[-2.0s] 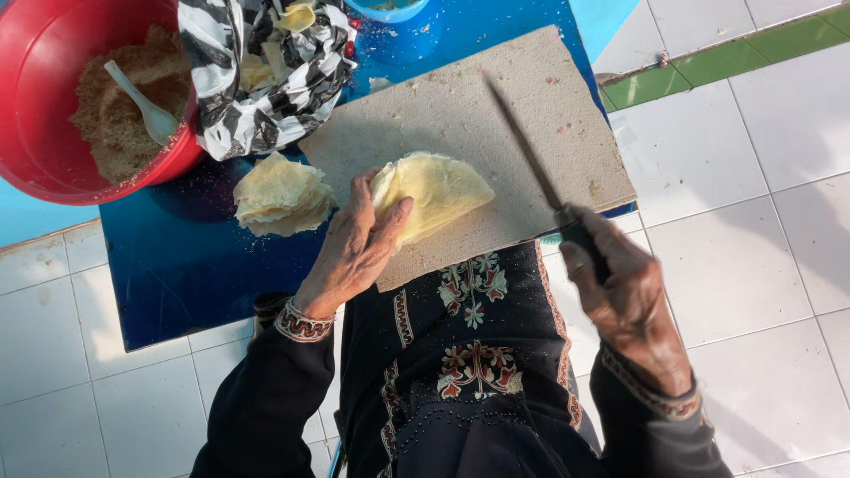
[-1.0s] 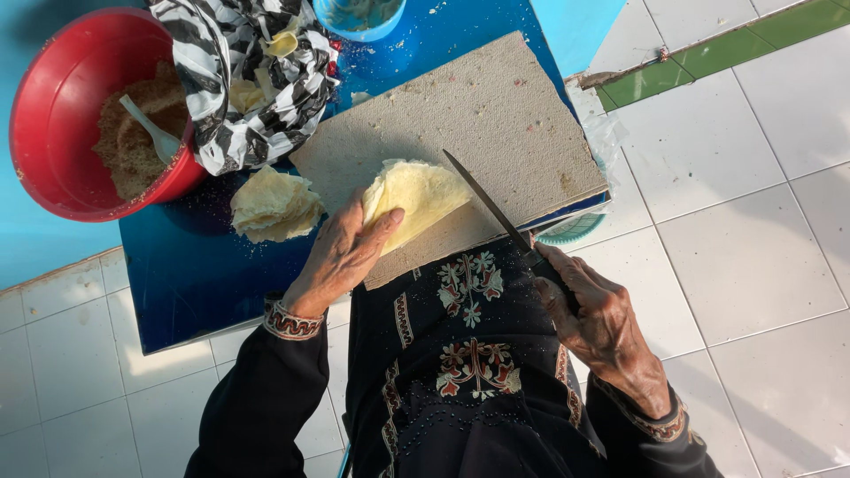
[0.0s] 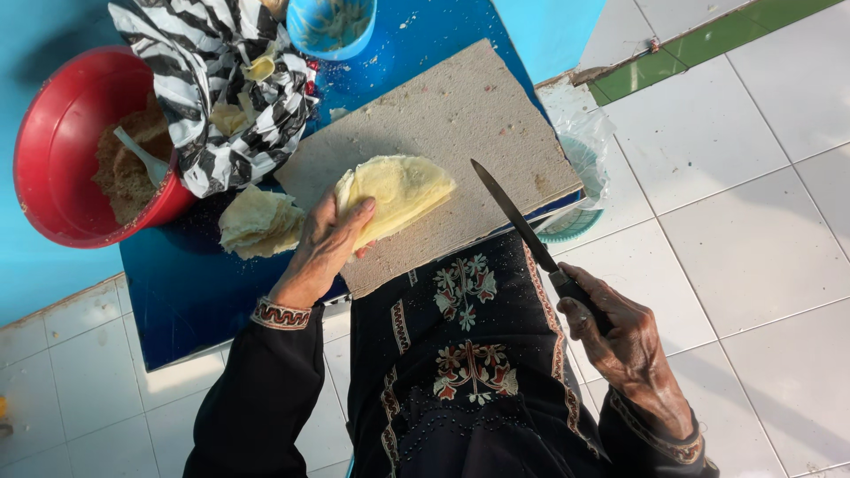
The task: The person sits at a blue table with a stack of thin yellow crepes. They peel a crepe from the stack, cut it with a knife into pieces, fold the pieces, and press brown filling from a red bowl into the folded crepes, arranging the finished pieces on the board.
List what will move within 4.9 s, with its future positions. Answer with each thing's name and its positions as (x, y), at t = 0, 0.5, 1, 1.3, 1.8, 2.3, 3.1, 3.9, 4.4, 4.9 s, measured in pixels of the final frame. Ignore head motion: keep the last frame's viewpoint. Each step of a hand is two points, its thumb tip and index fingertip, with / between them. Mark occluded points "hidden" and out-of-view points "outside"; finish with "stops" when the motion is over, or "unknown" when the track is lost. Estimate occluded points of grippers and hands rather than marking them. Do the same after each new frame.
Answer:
knife with dark handle: (538, 250) (503, 234) (506, 234) (441, 251) (430, 252) (433, 252) (419, 238) (419, 230) (426, 237) (459, 271)
folded stack of yellow crepes: (393, 195) (391, 199) (403, 209) (403, 207) (407, 209) (409, 209) (416, 213) (411, 203) (399, 218) (405, 219)
left hand: (372, 201)/(371, 193) (366, 207)/(341, 183) (375, 218)/(353, 192) (372, 210)/(356, 187) (370, 209)/(351, 183) (395, 214)/(375, 191) (401, 224)/(389, 212) (401, 214)/(390, 207) (400, 211)/(387, 201) (401, 207)/(387, 198)
right hand: (568, 304)/(567, 263) (527, 276)/(532, 235) (534, 288)/(535, 239) (482, 307)/(472, 255) (471, 311)/(452, 260) (474, 317)/(455, 264) (468, 303)/(444, 249) (462, 282)/(447, 238) (472, 289)/(451, 242) (514, 341)/(495, 289)

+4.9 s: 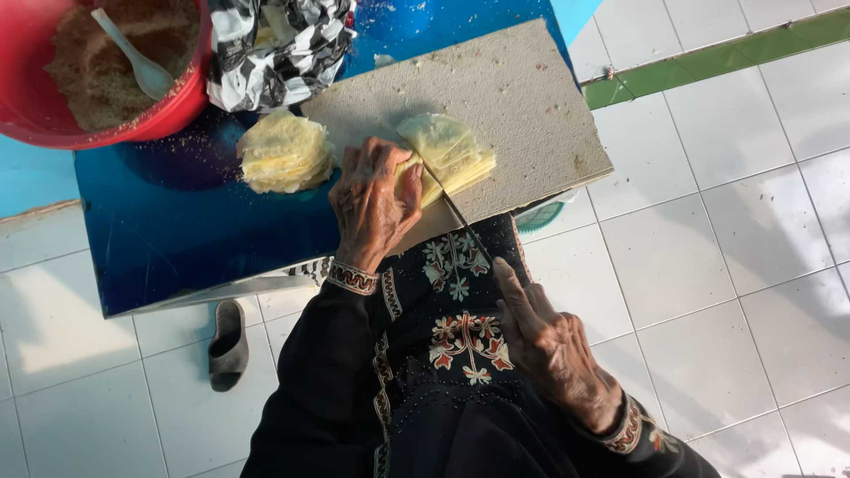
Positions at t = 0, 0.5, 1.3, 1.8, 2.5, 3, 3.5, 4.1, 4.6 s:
knife with dark handle: (475, 239) (464, 221) (468, 212) (541, 65) outside outside stops
left hand: (416, 170)/(404, 159) (414, 172)/(402, 160) (415, 176)/(403, 163) (432, 178)/(409, 161) (429, 182)/(410, 164) (419, 178)/(407, 155) (424, 182)/(413, 159) stops
right hand: (514, 312)/(508, 259) (493, 281)/(489, 234) (494, 271)/(487, 226) (556, 122)/(560, 71) outside (449, 106)/(440, 84) outside outside (476, 147)/(481, 122)

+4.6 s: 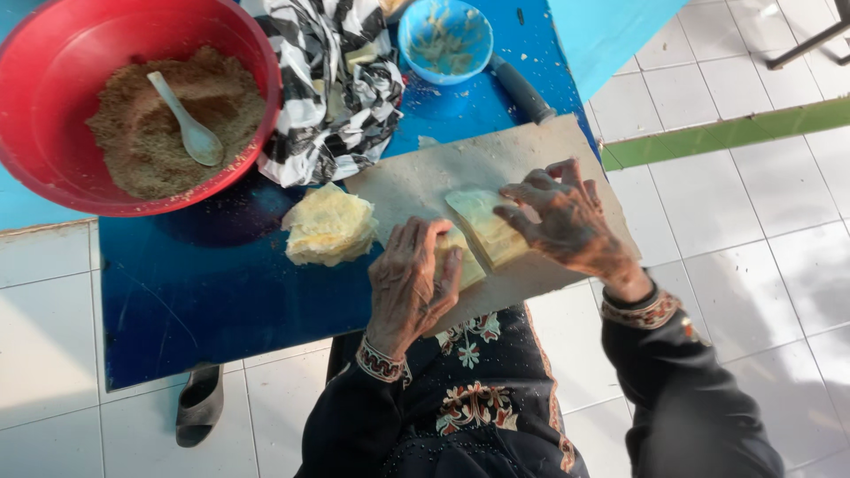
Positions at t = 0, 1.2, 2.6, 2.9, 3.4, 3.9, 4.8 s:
folded stack of yellow crepes: (454, 259) (458, 263) (449, 280) stops
cut wedge stack of yellow crepes: (489, 224) (489, 230) (441, 222) (449, 225) (441, 251) (450, 260) (425, 253)
pile of ragged crepe trimmings: (328, 226) (328, 226) (328, 226) (328, 226) (328, 226) (328, 226) (303, 225)
left hand: (454, 253)/(446, 228) (451, 254)/(443, 229) (389, 235)/(393, 214) (412, 273)/(365, 210) (415, 265)/(414, 241) (434, 305)/(421, 265) (292, 247)/(276, 222)
right hand: (499, 220)/(503, 196) (502, 272)/(493, 238) (471, 228)/(464, 194) (469, 225)/(460, 192) (485, 237)/(445, 222) (470, 251)/(466, 232) (343, 228)/(311, 189)

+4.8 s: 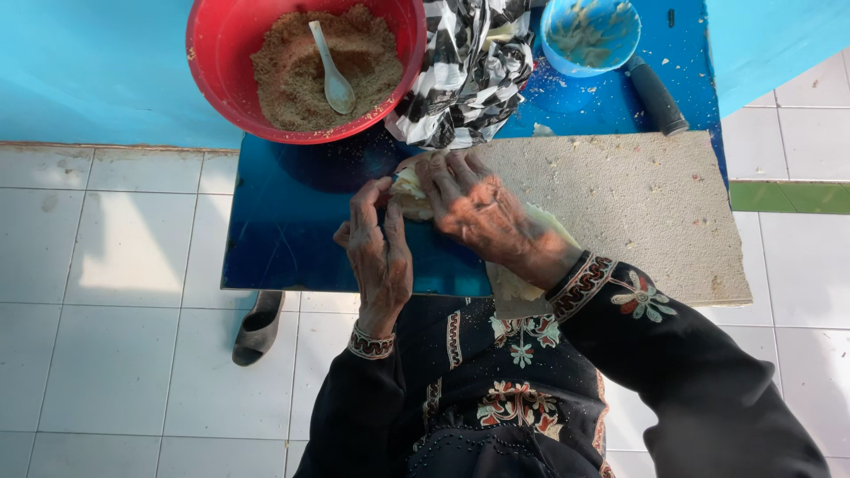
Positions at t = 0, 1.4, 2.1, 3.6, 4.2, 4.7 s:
folded stack of yellow crepes: (531, 272) (531, 272) (531, 272) (531, 272) (559, 274) (545, 259)
cut wedge stack of yellow crepes: (547, 228) (547, 228) (547, 228) (549, 253) (543, 246) (464, 226)
pile of ragged crepe trimmings: (412, 189) hidden (467, 63) (474, 59) stops
left hand: (394, 207)/(384, 181) (470, 252)/(436, 196) (475, 250)/(432, 193) (542, 332)/(545, 265) (500, 284)/(504, 258) (432, 237)/(432, 224)
right hand: (439, 201)/(422, 158) (487, 85)/(478, 35) (477, 53)/(479, 31) (561, 305)/(588, 244) (540, 304)/(566, 241) (534, 307)/(552, 242)

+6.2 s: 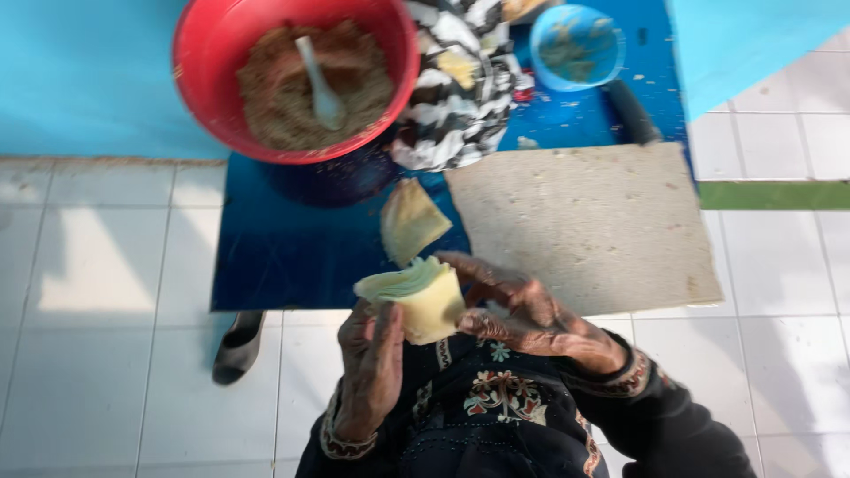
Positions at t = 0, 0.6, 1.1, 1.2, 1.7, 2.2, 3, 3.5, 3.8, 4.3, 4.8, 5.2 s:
folded stack of yellow crepes: (417, 297) (510, 255) (501, 256) (499, 257) (500, 257) (497, 260) (469, 242) stops
single thin crepe piece: hidden hidden hidden hidden hidden (527, 258) (556, 245) (566, 251) stops
small blue bowl: (576, 48) (576, 48) (576, 48) (576, 48) (576, 48) (576, 48) (576, 48) (567, 49) (565, 63) (573, 76) stops
left hand: (394, 310)/(406, 286) (499, 260)/(486, 234) (505, 274)/(485, 241) (509, 275)/(488, 241) (499, 274)/(484, 240) (495, 269)/(480, 239) (522, 297)/(529, 263) (537, 314)/(537, 257) (542, 322)/(536, 263) (547, 318)/(535, 260) stops
right hand: (463, 325)/(443, 257) (535, 266)/(551, 236) (521, 273)/(527, 258) (523, 275)/(526, 260) (517, 278)/(525, 261) (534, 258)/(532, 252) (552, 269)/(556, 257) (558, 117)/(558, 92) (558, 130)/(559, 116) (565, 212)/(576, 187) (567, 265)/(561, 231) (582, 259)/(560, 226)

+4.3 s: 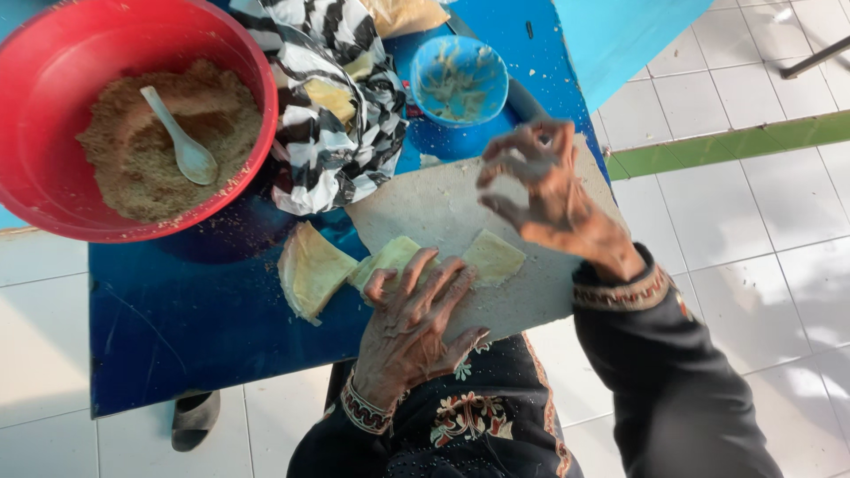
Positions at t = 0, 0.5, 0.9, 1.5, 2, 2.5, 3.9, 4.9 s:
folded stack of yellow crepes: (389, 266) (389, 266) (395, 263) (418, 255) (434, 270) (434, 268) (388, 267) (382, 267)
white plastic spoon: (182, 141) (182, 141) (182, 141) (182, 141) (221, 147) (217, 143) (517, 250) (485, 276)
left hand: (487, 332)/(465, 273) (483, 330)/(465, 276) (489, 326)/(469, 273) (491, 332)/(473, 279) (514, 330)/(512, 282) (521, 331)/(518, 279) (482, 326)/(460, 269) (470, 323)/(449, 270)
right hand: (485, 218)/(489, 193) (501, 271)/(486, 239) (513, 262)/(484, 233) (287, 124)/(261, 108) (238, 122)/(210, 126) (239, 124)/(215, 110) (530, 243)/(530, 239) (513, 280)/(502, 268)

